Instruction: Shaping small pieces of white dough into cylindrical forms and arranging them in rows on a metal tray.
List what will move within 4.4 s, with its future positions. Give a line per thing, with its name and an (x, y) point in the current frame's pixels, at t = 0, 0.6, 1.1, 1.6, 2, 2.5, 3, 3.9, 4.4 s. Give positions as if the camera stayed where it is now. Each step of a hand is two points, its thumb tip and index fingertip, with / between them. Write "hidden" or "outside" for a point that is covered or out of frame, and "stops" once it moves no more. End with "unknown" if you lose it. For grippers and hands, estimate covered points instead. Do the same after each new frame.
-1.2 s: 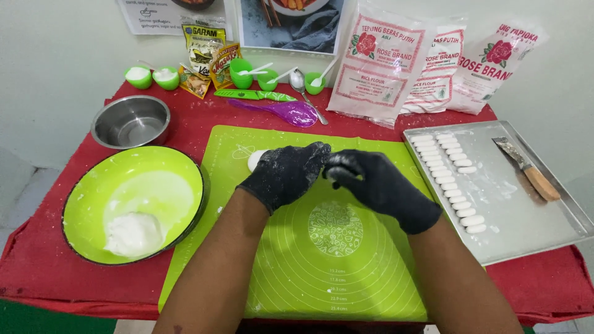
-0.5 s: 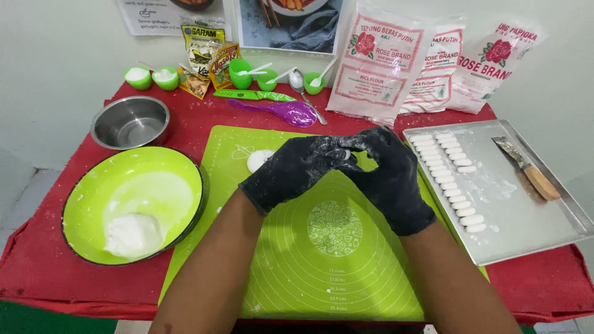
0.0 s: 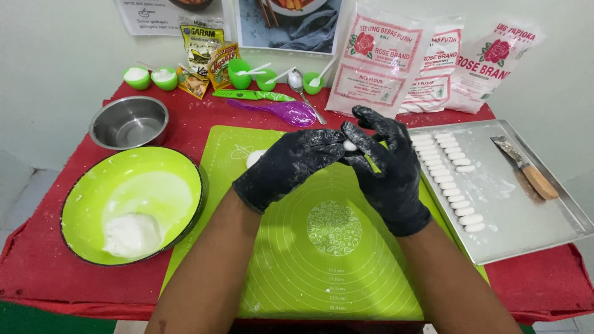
small white dough piece: (350, 146) (342, 148) (344, 145) (346, 151) (347, 155) (339, 148) (339, 150) (340, 152) (348, 159)
left hand: (324, 143)/(338, 136) (342, 149)/(340, 140) (343, 150)/(344, 136) (345, 152)/(345, 142) (350, 148)/(357, 144) (349, 159)/(347, 135) (350, 157)/(345, 140) (350, 162)/(345, 139) (352, 163)/(352, 156)
right hand: (346, 144)/(346, 124) (343, 153)/(339, 127) (338, 146)/(345, 123) (337, 152)/(345, 134) (335, 154)/(344, 138) (337, 151)/(339, 134) (331, 158)/(338, 136) (335, 151)/(341, 129) (333, 158)/(344, 140)

